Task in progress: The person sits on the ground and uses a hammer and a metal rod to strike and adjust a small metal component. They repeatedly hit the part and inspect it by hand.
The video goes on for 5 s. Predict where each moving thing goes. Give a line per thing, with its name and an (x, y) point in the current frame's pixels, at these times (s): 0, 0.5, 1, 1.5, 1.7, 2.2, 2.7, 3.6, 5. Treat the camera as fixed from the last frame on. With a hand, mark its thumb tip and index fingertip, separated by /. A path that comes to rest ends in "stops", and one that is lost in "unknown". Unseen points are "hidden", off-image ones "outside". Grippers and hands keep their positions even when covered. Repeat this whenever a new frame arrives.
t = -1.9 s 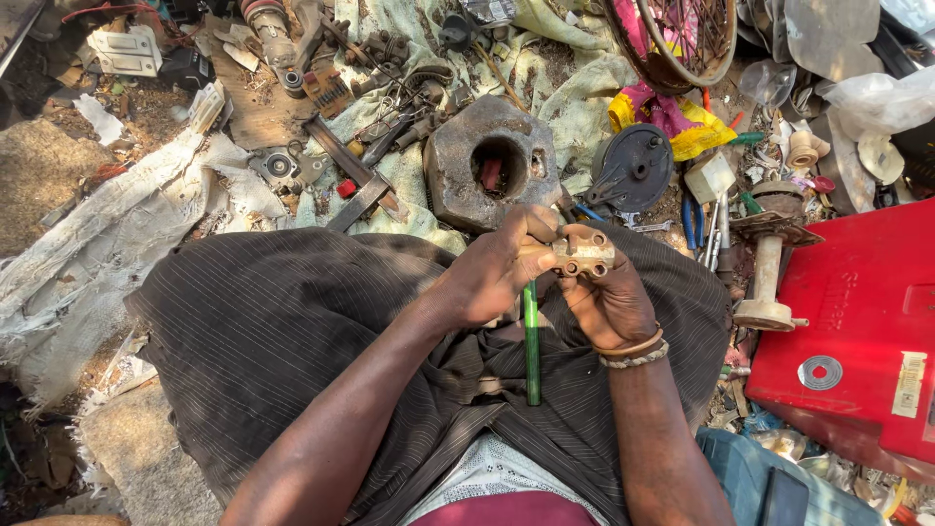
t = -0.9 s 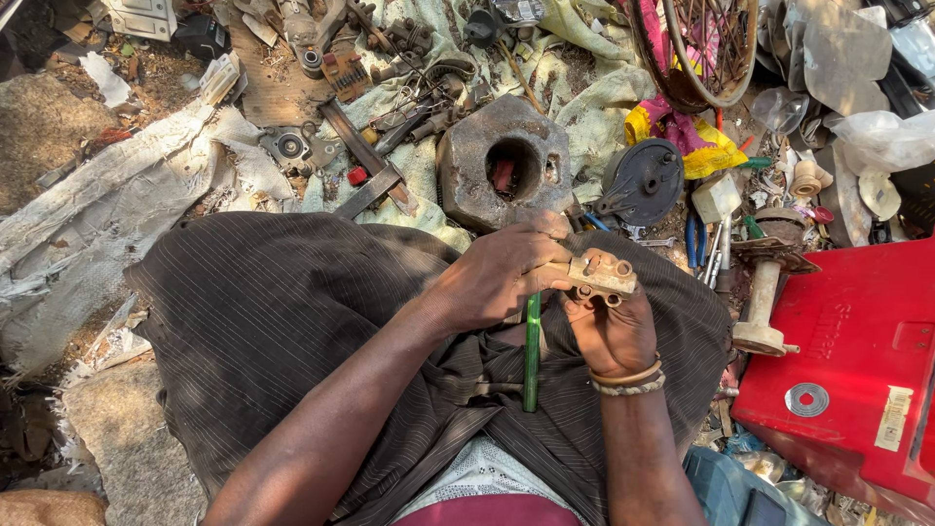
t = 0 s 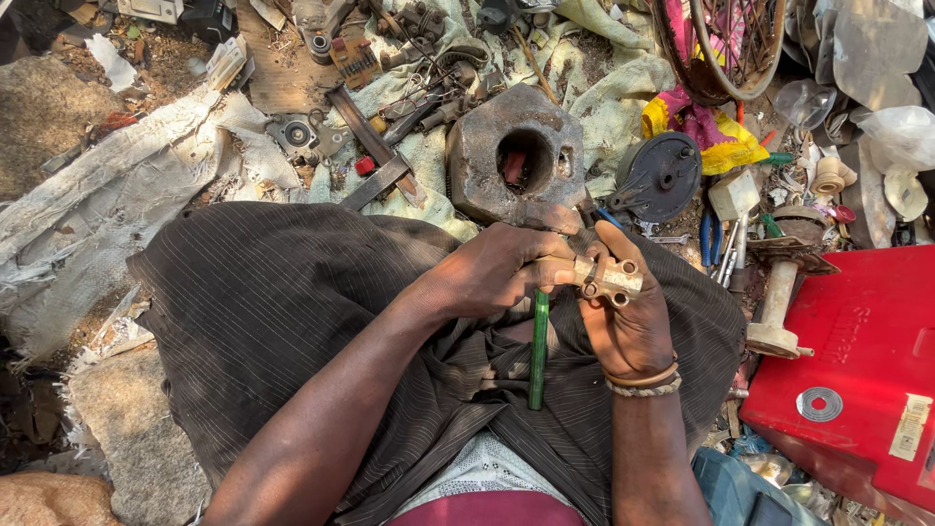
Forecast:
small metal component with holes: (603, 278) (597, 270) (592, 245) (483, 180) (478, 172) (477, 169) (476, 168) (481, 171) (475, 140)
hammer with green handle: (542, 308) (542, 308) (542, 308) (542, 308) (533, 294) (554, 217) (578, 216) (660, 211) (559, 321)
left hand: (565, 281)/(566, 265) (560, 278)/(570, 251) (547, 255)/(557, 225) (470, 184)/(460, 192) (451, 180)/(442, 165) (443, 175)/(449, 187) (443, 174)/(447, 186) (450, 189)/(450, 193) (480, 133)/(469, 120)
right hand: (618, 280)/(607, 237) (604, 279)/(614, 240) (599, 259)/(596, 225) (543, 267)/(562, 249) (519, 263)/(519, 253) (537, 228)/(559, 195) (561, 214)/(576, 191) (630, 237)/(643, 201) outside

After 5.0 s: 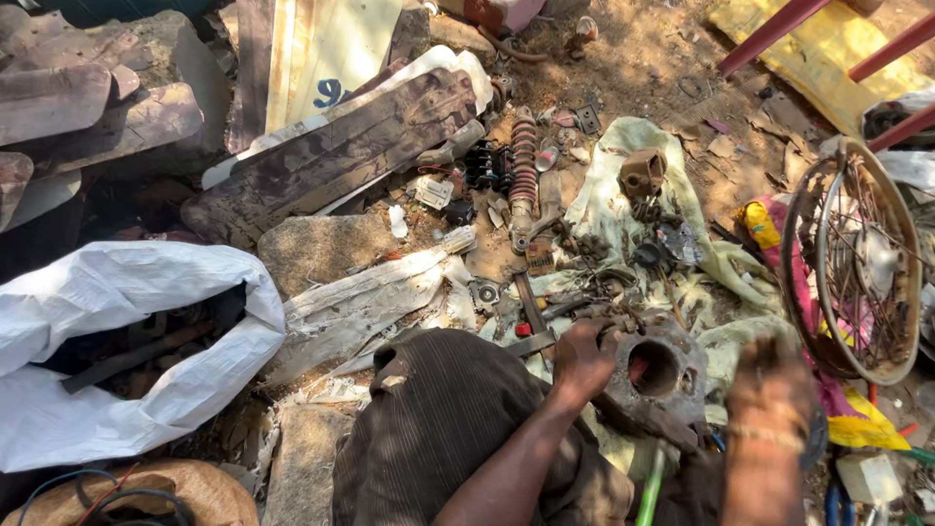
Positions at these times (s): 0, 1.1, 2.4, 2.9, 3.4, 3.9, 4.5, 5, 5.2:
small metal component with holes: (614, 329) (736, 391) hidden (738, 403) (734, 436) (703, 448) (607, 372) (603, 354) (599, 354)
hammer with green handle: (652, 489) (652, 489) (652, 489) (652, 489) (652, 489) (652, 489) (654, 498) (665, 473) (693, 439)
left hand: (619, 325)/(611, 313) (704, 394)/(702, 369) (591, 294)/(585, 292) (696, 399)/(706, 374) (715, 416)/(730, 388) (723, 427)/(717, 393) (612, 378)/(600, 358) (595, 345)/(583, 357) (590, 346)/(576, 358)
right hand: (764, 267)/(755, 266) (746, 420)/(741, 388) (661, 399)/(668, 350) (748, 421)/(773, 388) (726, 456)/(738, 427) (724, 463)/(686, 430) (644, 460)/(663, 463) (666, 451)/(672, 434) (683, 446)/(702, 422)

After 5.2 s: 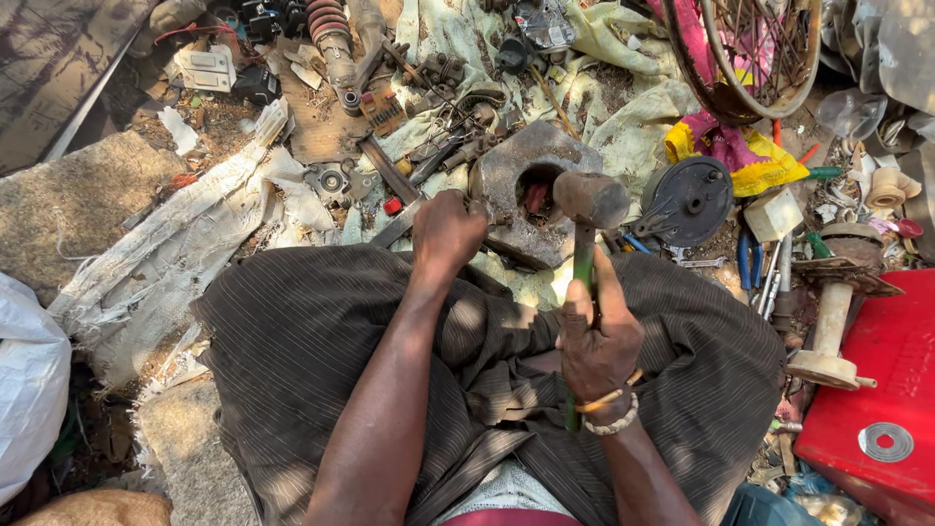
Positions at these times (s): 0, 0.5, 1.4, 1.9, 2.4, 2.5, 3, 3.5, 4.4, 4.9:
small metal component with holes: (484, 213) (483, 213) (517, 228) (521, 225) (509, 221) (511, 221) (514, 223) (514, 223) (514, 223) hidden
hammer with green handle: (581, 281) (593, 295) (588, 340) (591, 337) (586, 339) (586, 338) (588, 340) (583, 340) stops
flat steel chisel bar: (396, 228) (396, 228) (396, 228) (396, 228) (396, 228) (396, 228) (396, 228) (415, 213) (492, 164) (552, 170)
left hand: (473, 206)/(464, 225) (471, 201)/(462, 218) (498, 233)/(505, 211) (517, 244)/(502, 216) (513, 236)/(490, 194) (511, 240)/(494, 196) (438, 120)/(430, 118) (427, 203)/(422, 196) (479, 104)/(482, 116) (599, 162)/(578, 191)
right hand: (573, 292)/(593, 255) (592, 284)/(587, 259) (577, 293)/(563, 288) (582, 292)/(565, 282) (578, 292)/(563, 283) (577, 291)/(563, 281) (576, 296)/(566, 286) (567, 298)/(558, 286) (565, 294)/(556, 281) (568, 297)/(565, 281)

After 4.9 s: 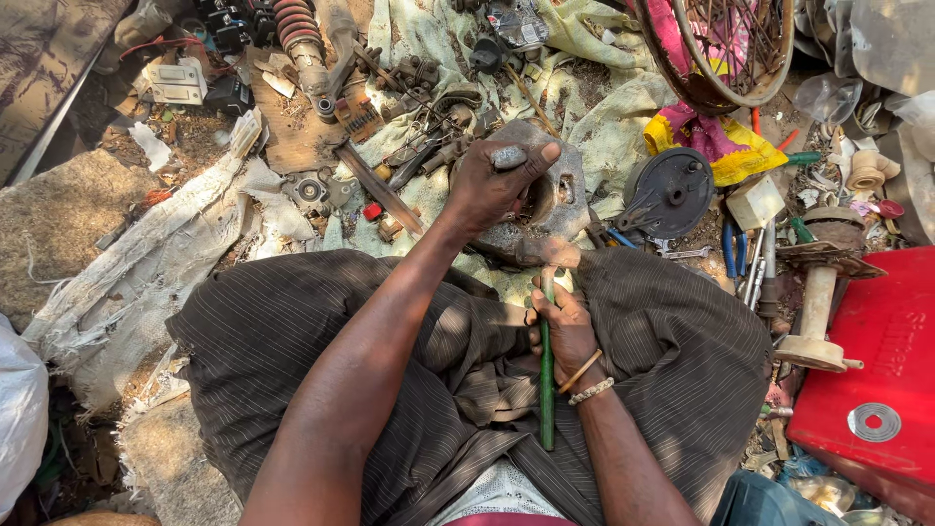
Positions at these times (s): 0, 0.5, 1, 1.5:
hammer with green handle: (546, 336) (547, 332) (741, 280) outside
flat steel chisel bar: (505, 167) (519, 168) (532, 186) (540, 185)
left hand: (555, 156)/(538, 185) (567, 163)/(536, 197) (567, 194)/(554, 190) (567, 191)/(552, 188)
right hand: (537, 293)/(535, 276) (538, 289)/(536, 275) (727, 283)/(754, 236) (932, 258)/(903, 234)

